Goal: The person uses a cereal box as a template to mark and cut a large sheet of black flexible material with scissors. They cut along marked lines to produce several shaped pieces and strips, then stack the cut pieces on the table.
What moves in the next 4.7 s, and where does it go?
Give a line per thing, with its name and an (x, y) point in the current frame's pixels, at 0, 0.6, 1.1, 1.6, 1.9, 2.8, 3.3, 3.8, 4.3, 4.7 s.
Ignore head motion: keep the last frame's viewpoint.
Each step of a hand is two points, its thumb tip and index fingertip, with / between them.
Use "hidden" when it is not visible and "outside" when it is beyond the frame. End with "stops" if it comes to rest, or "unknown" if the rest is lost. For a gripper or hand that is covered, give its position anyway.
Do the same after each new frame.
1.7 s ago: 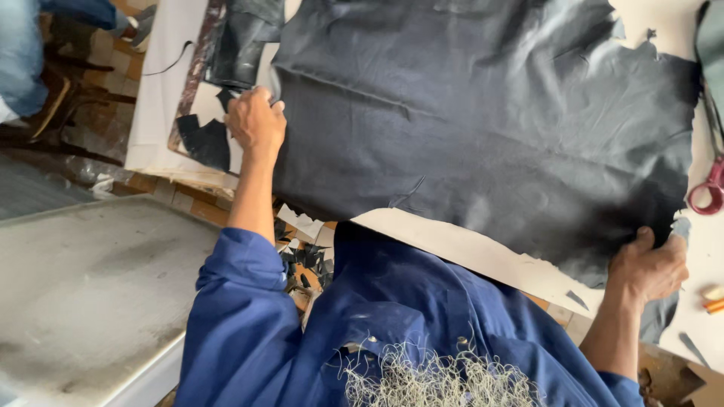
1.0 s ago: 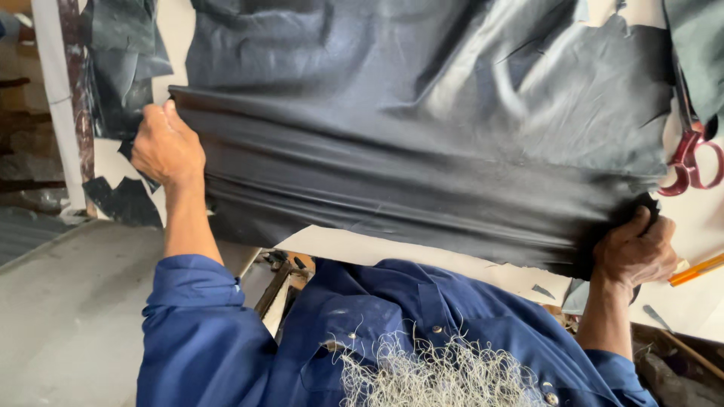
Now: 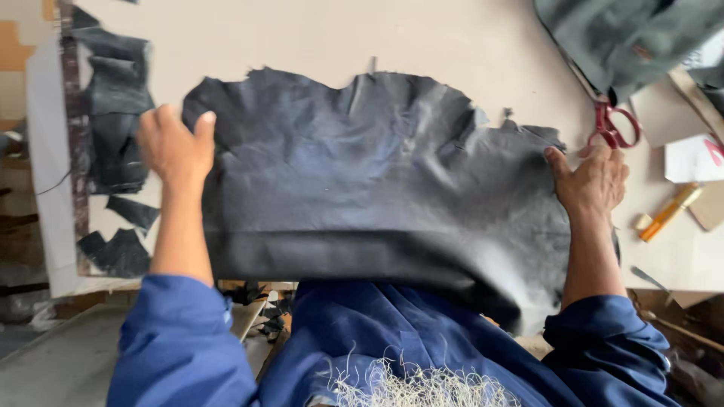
large black leather sheet: (379, 203) (403, 165) (434, 159) (418, 190) (379, 201) (450, 189) (433, 173) outside (405, 89) (410, 108)
left hand: (209, 125)/(171, 118) (227, 116)/(215, 128) (200, 117)/(193, 137) (244, 98)/(221, 89) (412, 183)/(397, 132) (215, 136)/(203, 143) (214, 46)/(201, 46) outside (182, 133)/(196, 124) (351, 192)/(381, 175)
right hand: (552, 156)/(580, 159) (564, 148)/(574, 159) (578, 158)/(581, 173) (613, 153)/(618, 162) (615, 155)/(621, 165) (580, 133)/(590, 143) (588, 110)/(595, 105) (671, 60)/(673, 59) (563, 194)/(562, 182) (479, 207)/(461, 188)

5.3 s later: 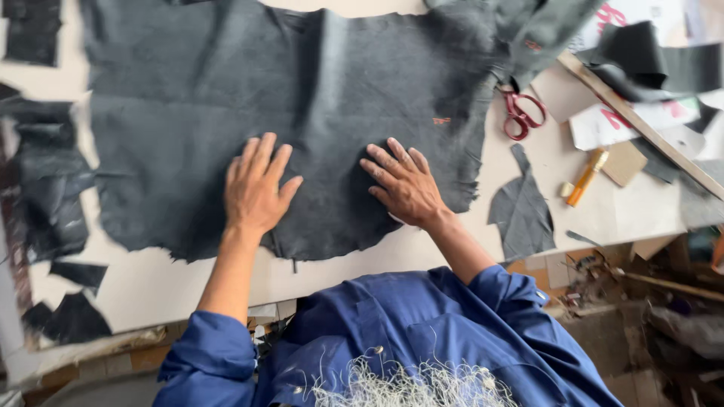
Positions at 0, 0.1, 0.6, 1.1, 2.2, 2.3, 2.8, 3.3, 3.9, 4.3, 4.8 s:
large black leather sheet: (294, 124) (310, 125) stops
long black leather strip: (639, 63) (639, 63) (639, 63) (661, 56) (337, 147) (279, 153) (386, 155) (464, 134) (472, 108) (334, 170) (338, 185)
left hand: (293, 181)/(279, 156) (250, 199)/(230, 166) (204, 214)/(179, 203) (240, 240)/(239, 233) unknown
right hand: (375, 192)/(368, 163) (387, 195)/(388, 156) (573, 102)/(586, 74) outside (420, 244)/(412, 223) (422, 230)/(412, 196) (375, 218)/(370, 106) (472, 171)/(474, 119) (450, 166)/(439, 145) (482, 155)/(464, 149) (497, 161)/(476, 156)

